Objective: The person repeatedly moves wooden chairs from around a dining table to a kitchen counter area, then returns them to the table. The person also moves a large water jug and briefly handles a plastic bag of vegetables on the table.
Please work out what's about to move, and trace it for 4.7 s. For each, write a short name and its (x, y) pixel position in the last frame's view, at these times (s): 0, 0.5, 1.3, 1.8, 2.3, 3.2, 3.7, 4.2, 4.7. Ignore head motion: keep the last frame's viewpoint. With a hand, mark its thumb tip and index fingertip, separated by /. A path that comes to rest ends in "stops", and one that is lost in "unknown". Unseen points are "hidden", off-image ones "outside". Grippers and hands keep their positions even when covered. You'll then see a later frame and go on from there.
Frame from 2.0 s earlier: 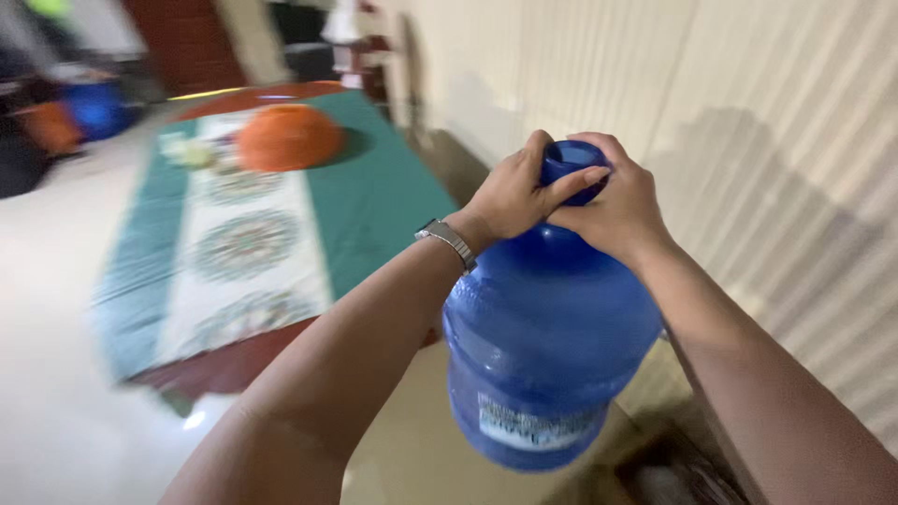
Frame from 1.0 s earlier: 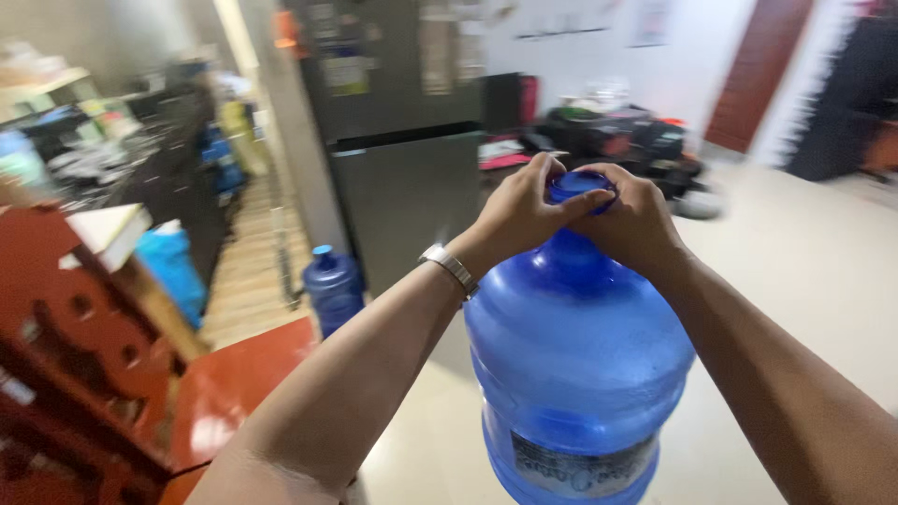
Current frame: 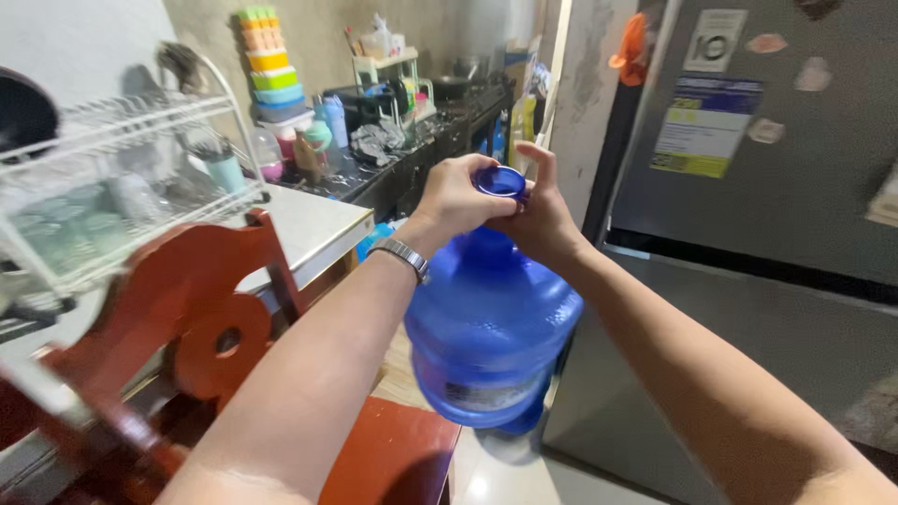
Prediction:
uncapped blue water jug: (488, 311) (424, 215) (443, 251) (484, 258) (512, 261) (468, 293) (468, 293) hidden hidden
blue water jug with light blue cap: (516, 418) (516, 418) (517, 282) (538, 297) (544, 293) (487, 282) (487, 282) hidden hidden
left hand: (511, 205)/(498, 168) (427, 158)/(408, 145) (448, 216)/(434, 207) (490, 228)/(479, 218) (518, 231)/(502, 224) (457, 220)/(440, 224) (355, 259)/(350, 272) outside unknown
right hand: (478, 217)/(516, 146) (462, 187)/(478, 161) (526, 278)/(520, 262) (543, 291)/(536, 275) (545, 292)/(541, 276) (461, 229)/(492, 203) (380, 245)/(388, 231) (209, 462)/(190, 425) unknown

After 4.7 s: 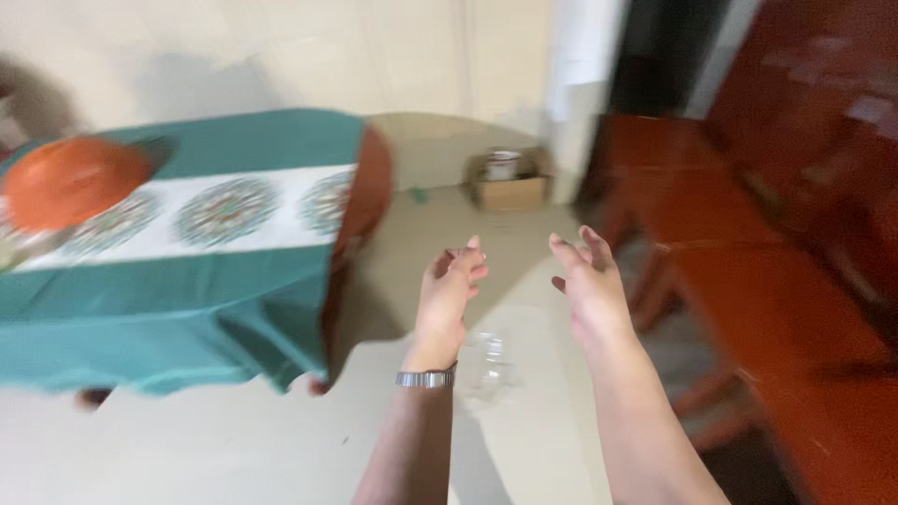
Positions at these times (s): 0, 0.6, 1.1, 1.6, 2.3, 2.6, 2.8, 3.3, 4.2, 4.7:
clear plastic bag of green vegetables: hidden outside outside outside (28, 257) outside outside outside outside outside
left hand: (474, 248)/(475, 259) (194, 272)/(207, 287) outside/(14, 331) outside outside outside outside outside outside outside
right hand: (556, 241)/(583, 230) (263, 212)/(277, 204) (76, 243)/(88, 238) outside (32, 240)/(47, 235) outside outside (91, 254)/(115, 245) (10, 256)/(36, 243) (35, 239)/(43, 242)

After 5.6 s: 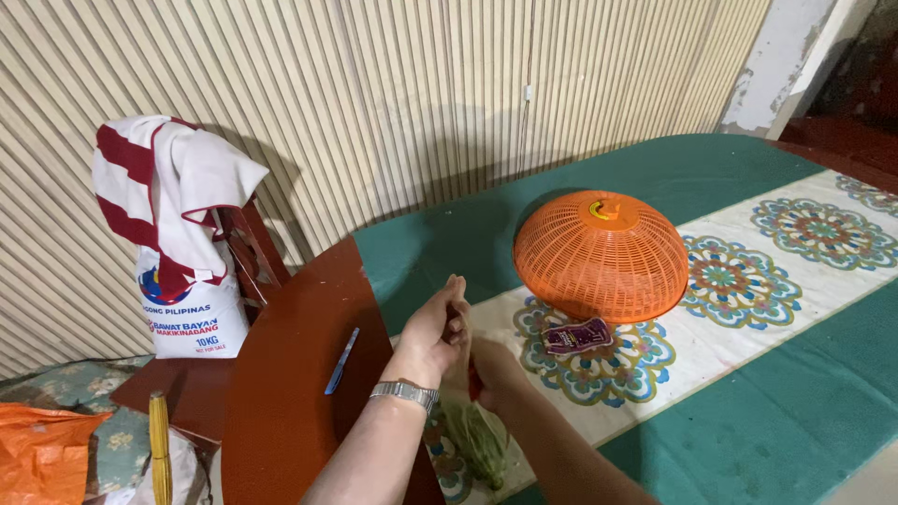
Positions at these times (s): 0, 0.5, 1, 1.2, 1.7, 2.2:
clear plastic bag of green vegetables: (474, 421) (482, 404) (484, 409) (484, 413) (483, 417) (459, 427)
bunch of small red chili peppers: (474, 382) (472, 410) (481, 425) (484, 431) (487, 430) hidden
left hand: (451, 279)/(461, 284) (440, 292)/(446, 299) (447, 280)/(459, 276) (454, 276)/(459, 299) (477, 279)/(471, 306) (408, 306)/(411, 301)
right hand: (464, 334)/(455, 340) (477, 327)/(489, 332) (590, 416)/(595, 411) (576, 451)/(584, 445) (519, 321)/(508, 316) (545, 377)/(550, 359)

